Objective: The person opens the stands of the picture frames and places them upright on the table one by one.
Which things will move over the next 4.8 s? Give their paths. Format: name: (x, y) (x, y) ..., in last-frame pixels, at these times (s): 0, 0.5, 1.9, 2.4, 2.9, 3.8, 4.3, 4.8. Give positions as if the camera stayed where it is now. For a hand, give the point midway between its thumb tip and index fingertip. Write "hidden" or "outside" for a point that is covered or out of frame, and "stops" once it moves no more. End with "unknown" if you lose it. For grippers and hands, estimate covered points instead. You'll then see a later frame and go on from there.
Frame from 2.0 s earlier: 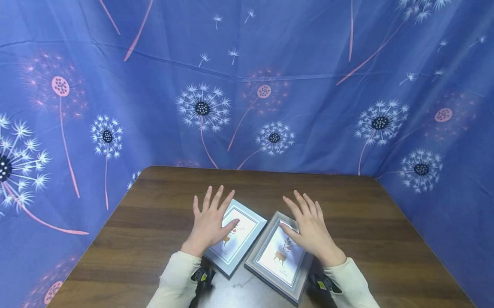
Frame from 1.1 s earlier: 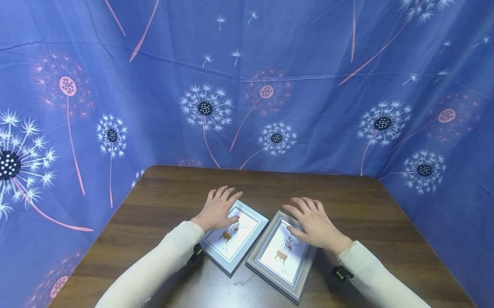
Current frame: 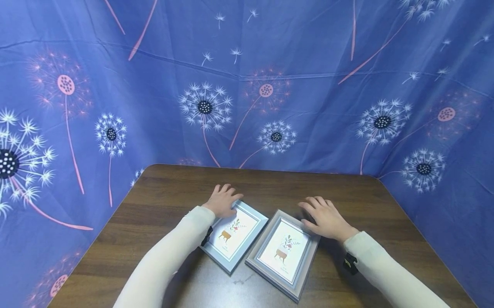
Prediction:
light blue picture frame: (232, 234) (232, 234) (232, 230) (231, 225) (233, 219) (236, 212) stops
left hand: (244, 204) (243, 204) (244, 201) (242, 193) (239, 184) (237, 181) (233, 182) (233, 185)
right hand: (306, 214) (313, 211) (316, 208) (315, 205) (316, 203) (323, 199) unknown

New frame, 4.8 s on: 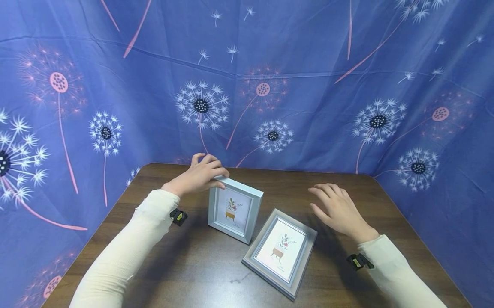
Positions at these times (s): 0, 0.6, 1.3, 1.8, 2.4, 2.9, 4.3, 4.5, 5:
light blue picture frame: (234, 210) (234, 208) (234, 210) (238, 224) (236, 227) (237, 229) (241, 232) stops
left hand: (230, 184) (233, 186) (235, 194) (241, 209) (241, 199) (241, 201) (245, 203) stops
right hand: (317, 199) (314, 200) (311, 200) (311, 200) (310, 202) (305, 203) (272, 219) (267, 219) (259, 218)

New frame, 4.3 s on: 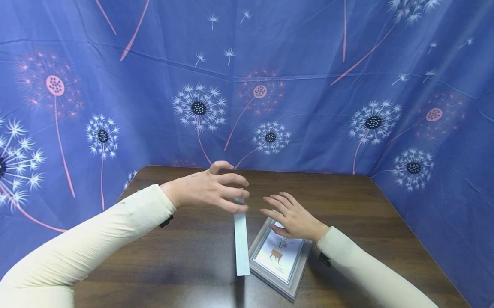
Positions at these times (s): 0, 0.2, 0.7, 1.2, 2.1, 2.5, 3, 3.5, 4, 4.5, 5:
right hand: (270, 220) (266, 220) (258, 219) (254, 220) (254, 219) (257, 219) (261, 218) (265, 216) (266, 215) (267, 216) (270, 214)

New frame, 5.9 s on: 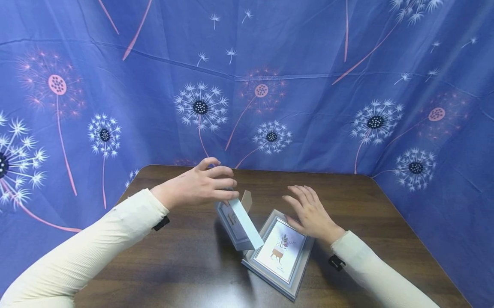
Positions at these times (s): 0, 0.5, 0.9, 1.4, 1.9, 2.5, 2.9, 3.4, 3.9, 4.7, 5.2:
light blue picture frame: (238, 222) (235, 218) (234, 211) (231, 203) (230, 197) (228, 191) (227, 190) (228, 190) (231, 190) (239, 190) (240, 191)
left hand: (233, 197) (234, 194) (231, 186) (228, 177) (225, 170) (220, 166) (218, 164) (220, 162) (223, 163) (231, 162) (232, 161)
right hand: (290, 207) (298, 204) (304, 204) (308, 203) (310, 202) (314, 200) (314, 199) (303, 198) (292, 200) (272, 203) (267, 204)

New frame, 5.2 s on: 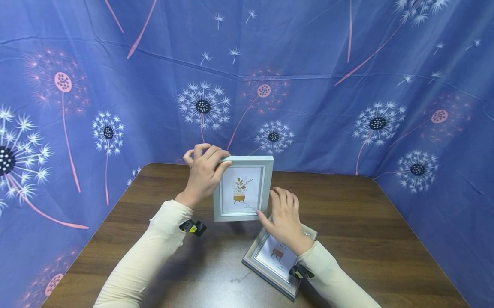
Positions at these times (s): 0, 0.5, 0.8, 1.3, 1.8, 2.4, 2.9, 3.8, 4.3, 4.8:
light blue picture frame: (242, 190) (242, 191) (240, 191) (234, 192) (228, 192) (222, 193) (219, 193) (207, 196) (199, 199) (195, 204)
left hand: (234, 160) (234, 160) (233, 160) (226, 161) (221, 161) (215, 161) (212, 161) (199, 164) (191, 168) (186, 172)
right hand: (269, 203) (268, 203) (266, 203) (261, 204) (256, 204) (252, 204) (247, 205) (234, 207) (227, 211) (223, 216)

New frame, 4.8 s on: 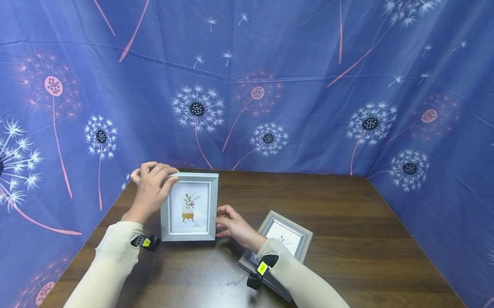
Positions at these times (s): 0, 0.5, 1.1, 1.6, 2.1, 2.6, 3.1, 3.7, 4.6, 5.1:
light blue picture frame: (190, 207) (188, 212) (187, 216) stops
left hand: (181, 175) (179, 181) (179, 187) (177, 188) (175, 189) (176, 189) (176, 187) (178, 185) (192, 184) (204, 187)
right hand: (218, 218) (216, 223) (215, 228) (214, 229) (214, 229) (213, 230) (214, 229) (220, 225) (240, 215) (251, 217)

